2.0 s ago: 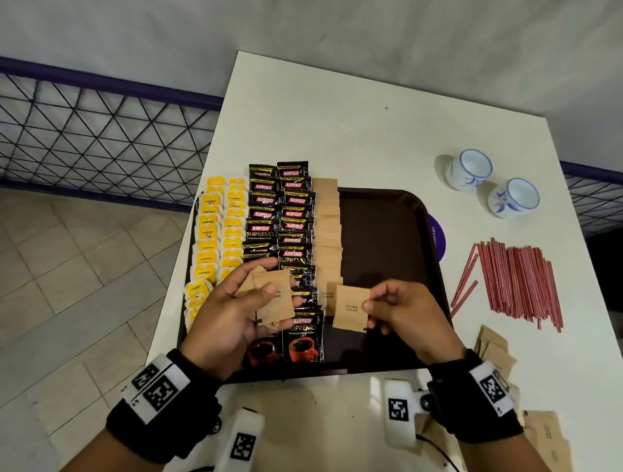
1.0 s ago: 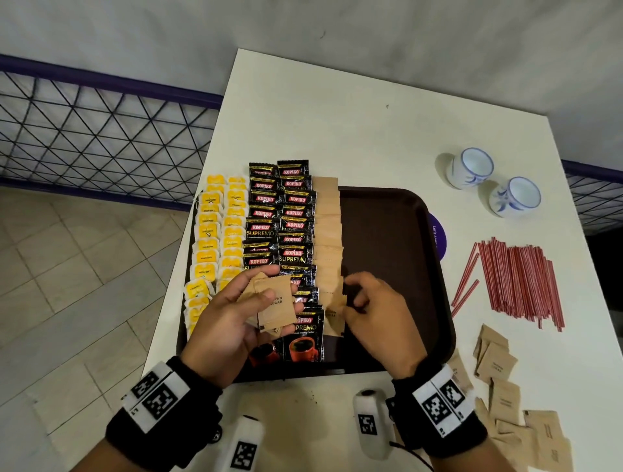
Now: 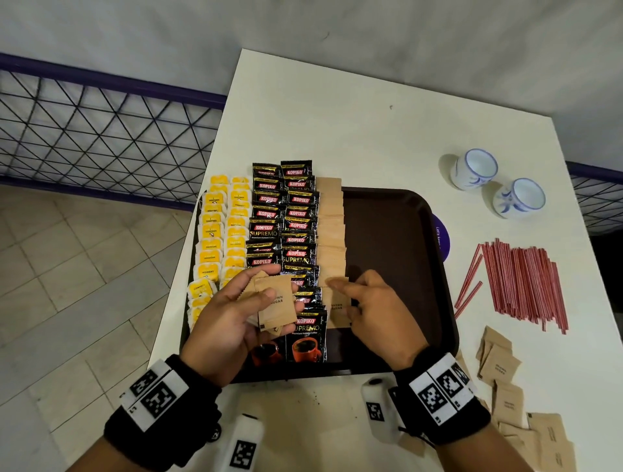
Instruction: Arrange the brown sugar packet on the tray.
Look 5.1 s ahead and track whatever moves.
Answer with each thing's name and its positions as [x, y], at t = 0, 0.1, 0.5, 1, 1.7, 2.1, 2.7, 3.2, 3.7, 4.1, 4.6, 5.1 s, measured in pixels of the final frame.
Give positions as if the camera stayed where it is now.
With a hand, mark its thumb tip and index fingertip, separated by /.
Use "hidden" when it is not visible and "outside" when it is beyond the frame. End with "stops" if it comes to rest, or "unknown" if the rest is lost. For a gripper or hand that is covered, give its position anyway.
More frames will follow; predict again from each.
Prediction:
small stack of brown sugar packets: [273, 302] [272, 302] [272, 303] [272, 303] [274, 303] [271, 302] [280, 296] [271, 291] [269, 308] [278, 310] [297, 314] [280, 314]
brown sugar packet: hidden hidden hidden hidden hidden hidden hidden [352, 291] [346, 327] [339, 324] [341, 338] [341, 338]
brown sugar packet: hidden hidden hidden hidden hidden hidden hidden hidden hidden hidden [314, 309] [328, 318]
left hand: [274, 294]/[282, 269] [275, 294]/[282, 268] [274, 295]/[283, 269] [275, 296]/[283, 270] [275, 296]/[284, 271] [273, 295]/[281, 269] [284, 289]/[287, 267] [267, 282]/[285, 262] [267, 299]/[283, 278] [278, 302]/[284, 280] [314, 311]/[311, 293] [279, 295]/[301, 288]
right hand: [344, 308]/[327, 279] [342, 308]/[330, 275] [333, 311]/[330, 271] [338, 309]/[339, 266] [334, 286]/[329, 260] [332, 279]/[327, 264] [328, 270]/[328, 256] [365, 285]/[365, 283] [357, 316]/[360, 316] [346, 312]/[355, 311] [317, 309]/[316, 292] [340, 302]/[329, 287]

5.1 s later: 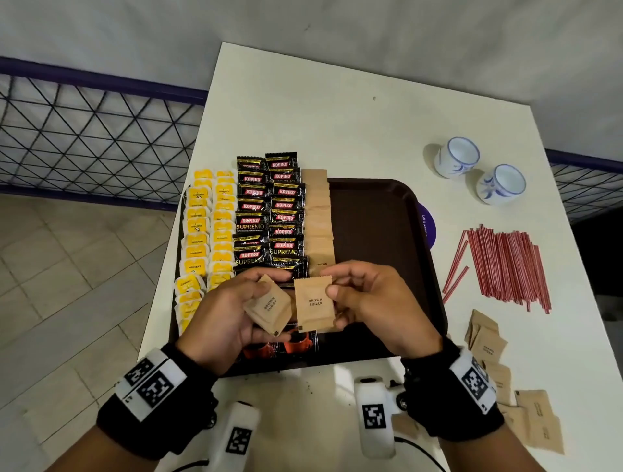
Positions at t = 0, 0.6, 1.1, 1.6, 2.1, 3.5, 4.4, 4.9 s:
small stack of brown sugar packets: [269, 305] [256, 310] [257, 310] [293, 310] hidden hidden hidden hidden
brown sugar packet: [314, 302] [340, 329] [331, 321] [328, 327] [328, 327] hidden hidden hidden
brown sugar packet: hidden hidden hidden hidden [346, 327] [333, 329] stops
brown sugar packet: hidden hidden hidden hidden [269, 308] [324, 282] [348, 189] [342, 188]
left hand: [267, 286]/[289, 279] [248, 292]/[274, 281] [249, 298]/[276, 281] [302, 302]/[306, 279] [268, 303]/[279, 288] [307, 292]/[311, 256] [175, 287]/[180, 281] [171, 302]/[176, 296]
right hand: [329, 290]/[318, 276] [353, 315]/[352, 311] [343, 308]/[345, 306] [307, 308]/[302, 285] [357, 330]/[360, 323] [336, 272]/[336, 269] [360, 185]/[358, 182] [355, 180]/[352, 177]

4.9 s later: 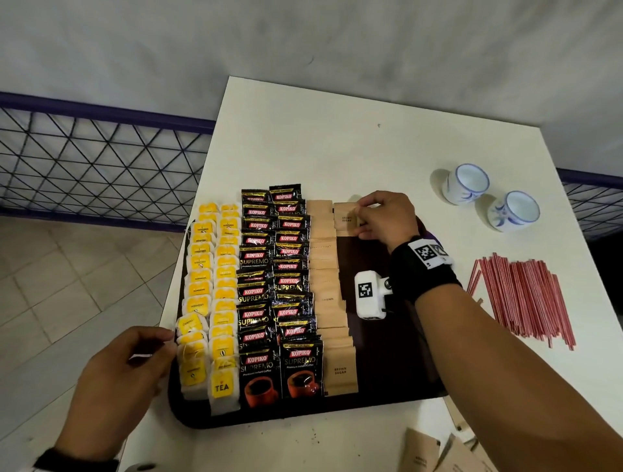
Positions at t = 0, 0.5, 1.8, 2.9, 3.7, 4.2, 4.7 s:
large bunch of brown sugar packets: [459, 450] [459, 450] [508, 458] [506, 454] [530, 435] [391, 351] [324, 312]
left hand: [172, 345]/[177, 338] [169, 342]/[176, 329] outside/[486, 416] [484, 463]/[490, 412] [536, 461]/[511, 379] [403, 374]/[393, 325] [326, 320]/[323, 284]
right hand: [361, 211]/[358, 209] [402, 227]/[402, 218] outside/[564, 437] outside/[532, 465] [538, 452]/[544, 415] [407, 346]/[405, 322] [382, 271]/[382, 265]

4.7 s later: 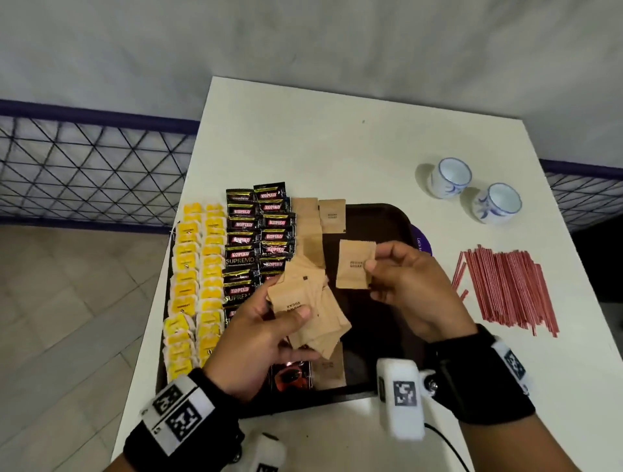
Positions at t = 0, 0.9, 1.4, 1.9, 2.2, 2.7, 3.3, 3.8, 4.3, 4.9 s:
large bunch of brown sugar packets: [307, 307] [293, 296] [291, 296] [306, 283] [316, 279] [312, 280] [297, 282] [299, 290] [300, 289] [313, 292]
brown sugar packet: [355, 265] [335, 225] [333, 225] [334, 209] stops
brown sugar packet: hidden hidden hidden hidden hidden [326, 266] [355, 249] [340, 236] [334, 235] [333, 229]
brown sugar packet: hidden hidden hidden hidden hidden hidden [291, 260] [292, 268] [293, 270] [310, 266]
left hand: [308, 314]/[306, 279] [289, 304]/[289, 271] [288, 305]/[288, 271] [305, 290]/[297, 252] [326, 289]/[306, 246] [304, 278]/[294, 246] [287, 278]/[279, 245] [289, 285]/[281, 251] [290, 286]/[282, 253] [305, 283]/[297, 253]
right hand: [364, 265]/[363, 259] [349, 225]/[349, 224] [345, 225]/[344, 225] [320, 254]/[328, 245] [313, 271]/[323, 251] [328, 265]/[308, 233] [364, 254]/[363, 241] [350, 235]/[353, 235] [344, 234]/[347, 236] [316, 279]/[291, 234]

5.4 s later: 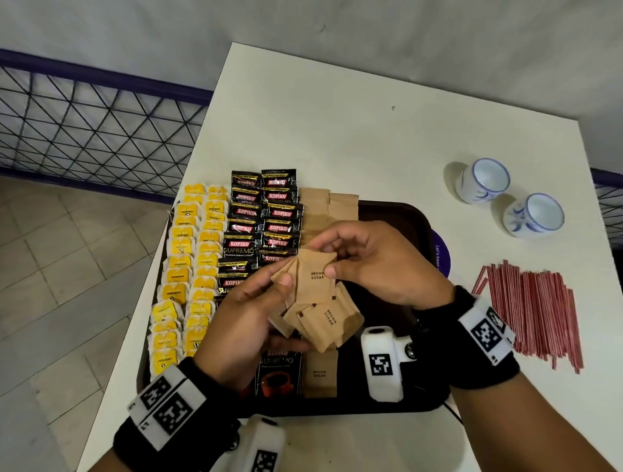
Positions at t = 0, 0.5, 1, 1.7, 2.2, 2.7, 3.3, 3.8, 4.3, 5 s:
large bunch of brown sugar packets: [313, 309] [314, 301] [307, 291] [289, 300] [289, 303] [292, 305] [295, 310] [303, 300] [291, 298] [275, 304]
brown sugar packet: [316, 275] [316, 263] [315, 260] [348, 248] stops
brown sugar packet: hidden hidden [362, 322] [362, 322] [362, 322] [363, 325] [355, 333] [361, 287] [355, 270] [350, 261]
brown sugar packet: hidden [336, 314] [386, 308] [386, 308] [386, 308] [390, 321] [376, 314] [343, 293] [303, 301] [287, 305]
left hand: [288, 277]/[302, 260] [297, 282]/[298, 255] [307, 292]/[299, 251] [284, 304]/[278, 262] [285, 309]/[278, 264] [289, 311]/[284, 267] [295, 313]/[289, 272] [298, 303]/[295, 261] [289, 305]/[285, 271] [272, 311]/[267, 277]
right hand: [323, 273]/[308, 248] [325, 262]/[327, 248] [330, 253]/[338, 247] [360, 239]/[362, 236] [354, 236]/[363, 231] [368, 340]/[387, 296] [368, 308]/[356, 300] [347, 285]/[346, 272] [365, 264]/[363, 255] [358, 261]/[365, 257]

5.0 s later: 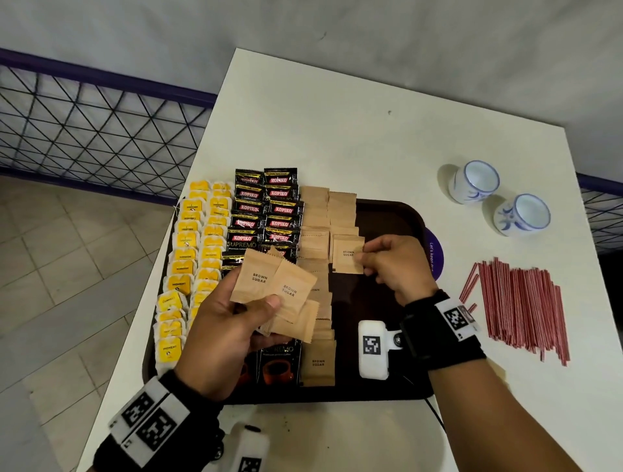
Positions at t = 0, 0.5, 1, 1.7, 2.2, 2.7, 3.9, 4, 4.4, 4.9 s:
large bunch of brown sugar packets: [277, 293] [279, 294] [286, 290] [284, 289] [284, 292] [288, 292] [291, 301] [292, 301] [292, 303] [296, 298]
brown sugar packet: [349, 254] [343, 252] [341, 242] stops
brown sugar packet: [291, 288] [291, 288] [306, 277] [359, 268] [344, 269] [342, 264] [341, 256] stops
brown sugar packet: hidden hidden hidden [267, 267] [269, 270] [271, 270] [362, 273] [354, 281] [342, 279] [340, 280]
left hand: [275, 299]/[270, 268] [276, 300]/[272, 269] [288, 293]/[283, 261] [271, 287]/[274, 262] [274, 291]/[279, 267] [275, 291]/[280, 269] [279, 298]/[277, 264] [281, 299]/[279, 265] [282, 300]/[280, 266] [284, 295]/[282, 260]
right hand: [356, 256]/[362, 253] [349, 251]/[355, 243] [311, 282]/[320, 272] [371, 262]/[369, 252] [354, 262]/[358, 256] [350, 257]/[356, 248] [373, 270]/[372, 263] [365, 277]/[367, 272] [351, 273]/[357, 269] [340, 268]/[351, 266]

